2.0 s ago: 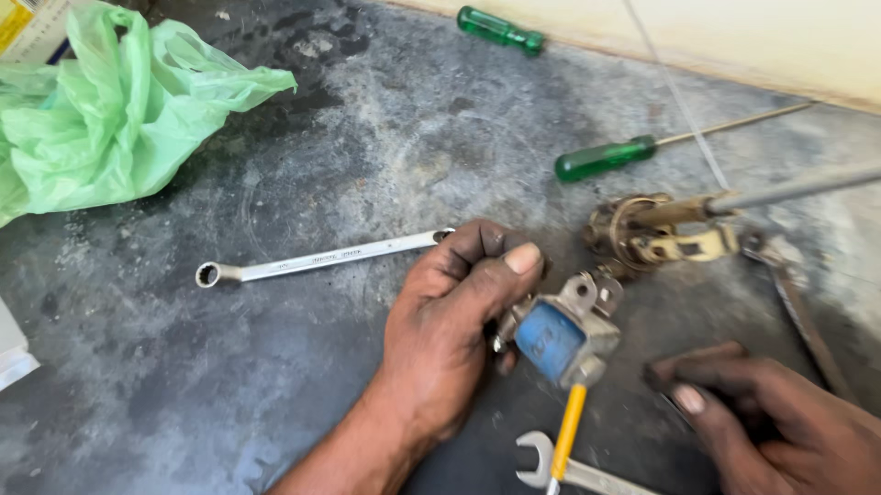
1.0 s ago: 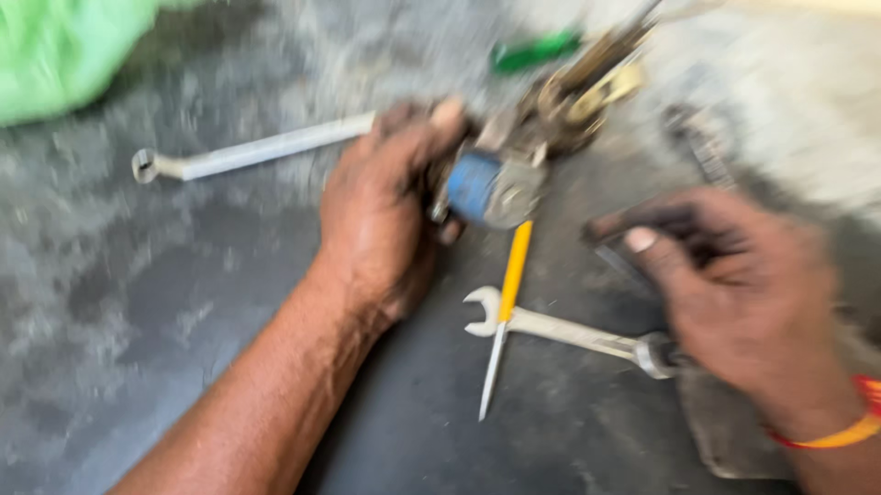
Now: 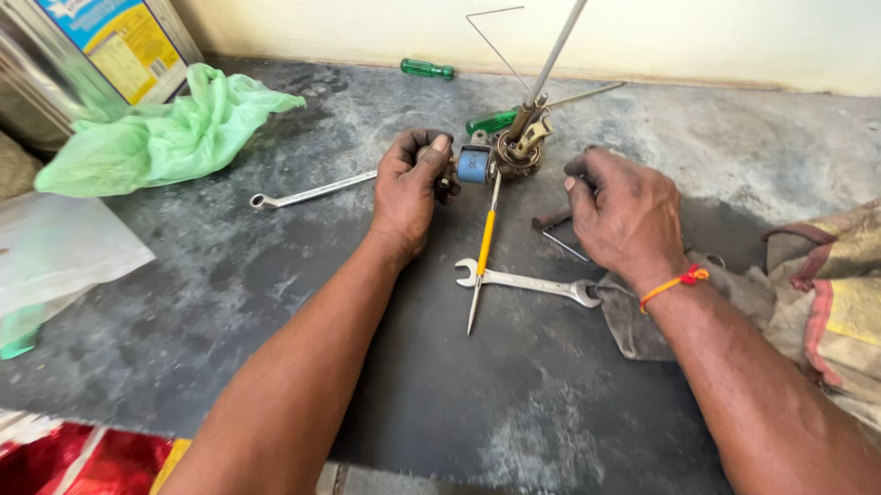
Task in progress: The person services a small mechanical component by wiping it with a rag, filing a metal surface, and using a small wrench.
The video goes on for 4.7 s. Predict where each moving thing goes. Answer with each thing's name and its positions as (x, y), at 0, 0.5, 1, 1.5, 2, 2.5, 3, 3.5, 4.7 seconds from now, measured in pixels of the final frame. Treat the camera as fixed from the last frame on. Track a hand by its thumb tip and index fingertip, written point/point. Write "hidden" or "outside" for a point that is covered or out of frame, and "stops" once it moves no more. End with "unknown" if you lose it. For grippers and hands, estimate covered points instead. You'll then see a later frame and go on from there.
small metal valve component with blue block: (469, 164) (476, 157) (488, 175) (490, 153) (503, 176) (530, 171) (560, 166) hidden (482, 118)
dirty grey rag: (654, 316) (654, 316) (654, 316) (654, 316) (680, 171) (452, 134) (585, 117) (465, 115) (512, 99)
left hand: (445, 140)/(448, 144) (454, 126)/(460, 131) (483, 126)/(479, 141) (470, 113)/(478, 118) (493, 124)/(502, 140) (469, 118)/(487, 128) (539, 161)/(542, 174) (445, 110)/(495, 126) (464, 116)/(513, 118)
right hand: (571, 178)/(575, 173) (583, 170)/(587, 164) (575, 170)/(579, 162) (700, 204)/(719, 194) (793, 176)/(786, 169) (457, 145)/(494, 113) (653, 96)/(617, 72) (454, 152)/(485, 99) (522, 128)/(511, 108)

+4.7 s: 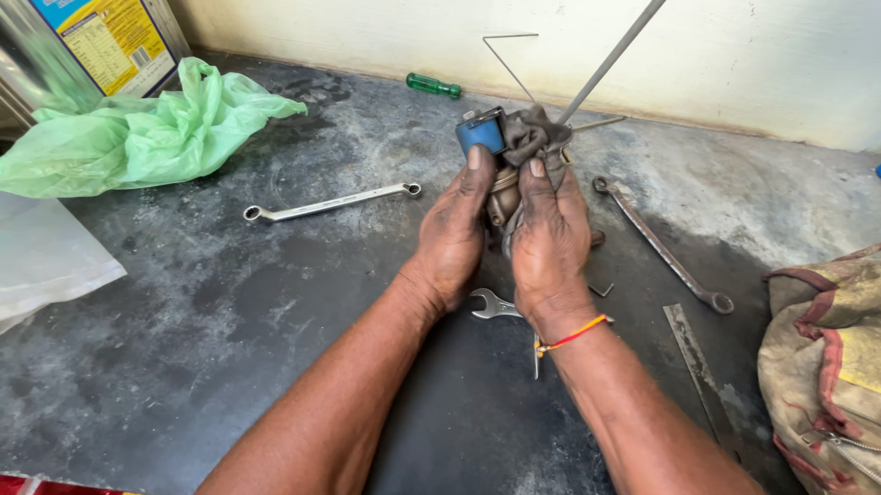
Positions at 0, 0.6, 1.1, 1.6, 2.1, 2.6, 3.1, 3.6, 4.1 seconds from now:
small metal valve component with blue block: (489, 154) (466, 137) (471, 168) (474, 145) (439, 171) (474, 161) (466, 152) (429, 148) (445, 160)
dirty grey rag: (531, 142) (497, 167) (505, 168) (482, 186) (537, 196) (488, 191) (496, 152) (531, 196) (491, 187)
left hand: (474, 153)/(517, 153) (456, 162)/(503, 181) (442, 148)/(470, 190) (444, 147)/(491, 170) (396, 137)/(453, 162) (445, 149)/(498, 169) (468, 155)/(483, 162) (399, 126)/(424, 129) (468, 144)/(447, 135)
right hand: (534, 167)/(519, 145) (488, 201)/(507, 171) (521, 210)/(520, 192) (500, 222)/(490, 189) (551, 190)/(549, 179) (496, 211)/(486, 198) (495, 194)/(503, 169) (533, 156)/(542, 139) (510, 186)/(521, 166)

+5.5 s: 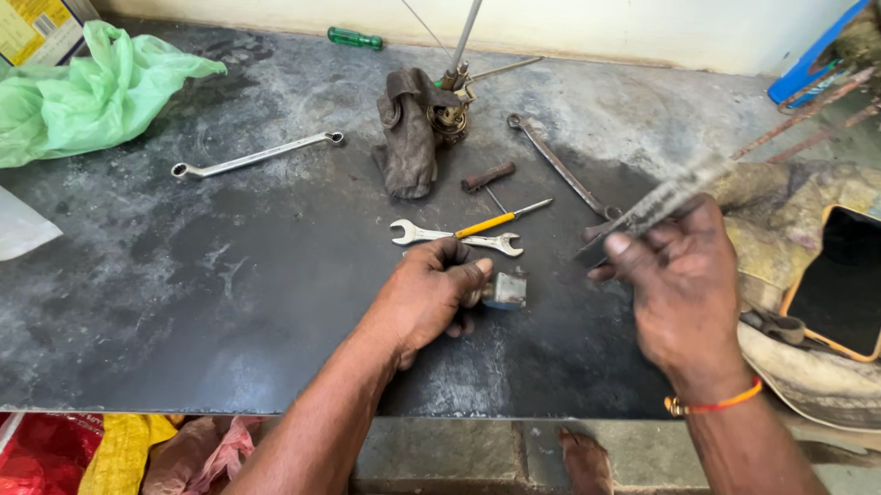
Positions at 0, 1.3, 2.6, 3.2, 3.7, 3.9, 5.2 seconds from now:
flat metal file blade: (655, 208) (589, 272) (563, 262) (564, 271) (583, 302) (608, 313) (614, 314)
left hand: (493, 262)/(486, 281) (491, 259)/(490, 277) (482, 254)/(488, 271) (478, 252)/(486, 266) (481, 251)/(487, 268) (481, 252)/(490, 267) (487, 253)/(491, 270)
right hand: (614, 238)/(645, 194) (541, 268)/(556, 254) (526, 265)/(534, 254) (529, 270)/(532, 262) (547, 290)/(548, 278) (567, 288)/(567, 281) (555, 301)/(560, 288)

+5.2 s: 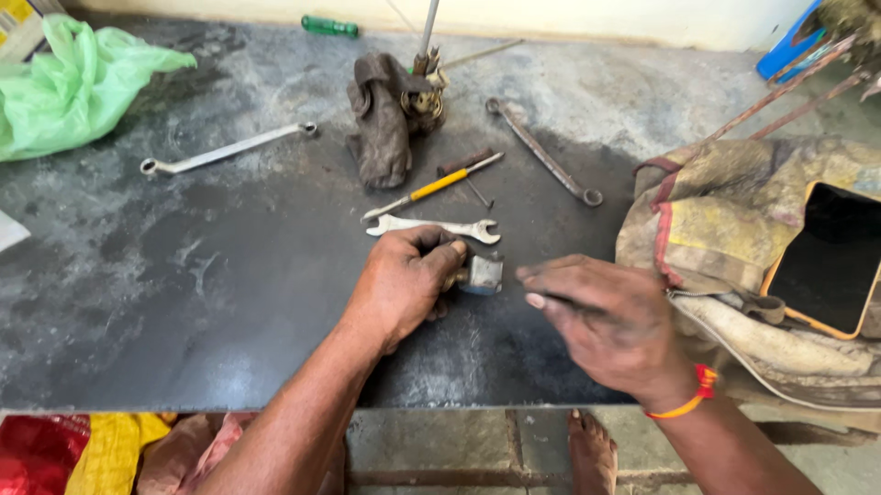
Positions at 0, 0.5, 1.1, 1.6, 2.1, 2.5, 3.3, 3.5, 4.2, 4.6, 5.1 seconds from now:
flat metal file blade: (585, 305) (574, 294) (558, 297) (548, 279) (543, 286) (563, 227) (567, 206) (561, 208) (556, 226) (546, 256) (569, 337)
right hand: (530, 293)/(534, 279) (532, 282)/(528, 274) (523, 284)/(522, 272) (526, 283)/(518, 269) (522, 281)/(506, 266) (509, 261)/(516, 248) (509, 256)/(519, 243) (501, 249)/(513, 240) (508, 255)/(515, 241) (507, 268)/(510, 254) (532, 306)/(532, 299)

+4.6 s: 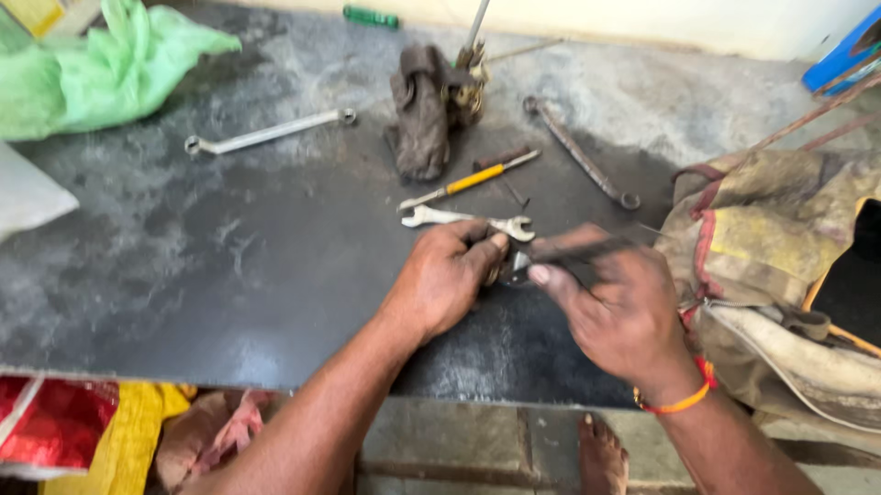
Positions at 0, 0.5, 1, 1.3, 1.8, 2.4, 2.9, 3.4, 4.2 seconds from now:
flat metal file blade: (585, 252) (604, 334) (612, 344) (635, 336) (621, 291) (589, 296) (567, 291) (565, 285) (561, 263)
left hand: (503, 237)/(500, 258) (504, 241)/(499, 261) (502, 239)/(500, 262) (501, 239)/(501, 260) (514, 246)/(503, 256) (515, 242)/(492, 256) (513, 239)/(488, 246) (514, 238)/(487, 243) (512, 239)/(480, 249)
right hand: (544, 262)/(547, 248) (566, 302)/(567, 294) (569, 303)/(574, 297) (579, 295)/(575, 287) (637, 302)/(625, 275) (582, 323)/(585, 271) (579, 323)/(575, 280) (576, 317)/(573, 268) (585, 307)/(579, 267)

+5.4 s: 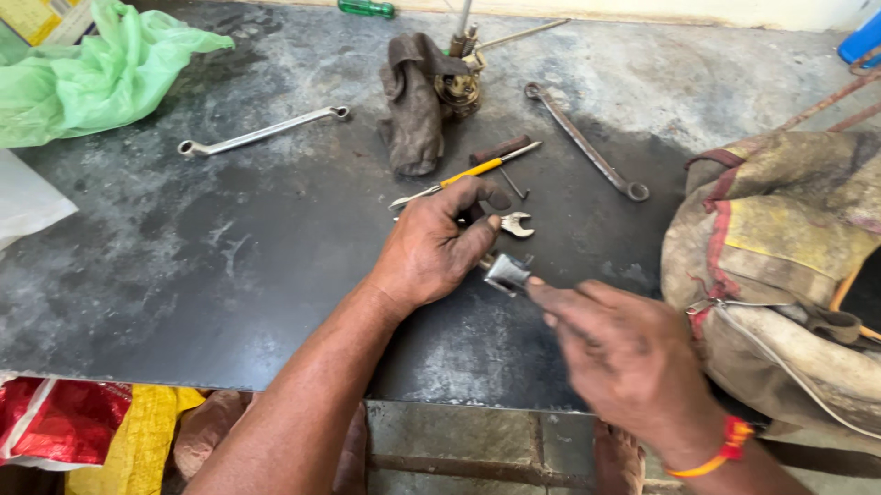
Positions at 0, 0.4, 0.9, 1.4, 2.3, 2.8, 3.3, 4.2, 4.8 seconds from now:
flat metal file blade: (540, 292) (533, 290) (536, 288) (535, 283) (531, 273) (518, 261) (543, 276) (585, 290) (567, 286)
left hand: (496, 220)/(501, 201) (496, 220)/(493, 199) (489, 213)/(492, 196) (481, 203)/(485, 189) (480, 200)/(486, 193) (480, 201)/(484, 196) (483, 203)/(489, 195) (487, 203)/(482, 190) (492, 201)/(496, 192)
right hand: (560, 319)/(537, 282) (553, 312)/(528, 277) (557, 315)/(537, 281) (560, 315)/(537, 270) (571, 317)/(552, 279) (556, 302)/(541, 268) (552, 304)/(548, 269) (552, 303)/(550, 278) (580, 310)/(571, 284)

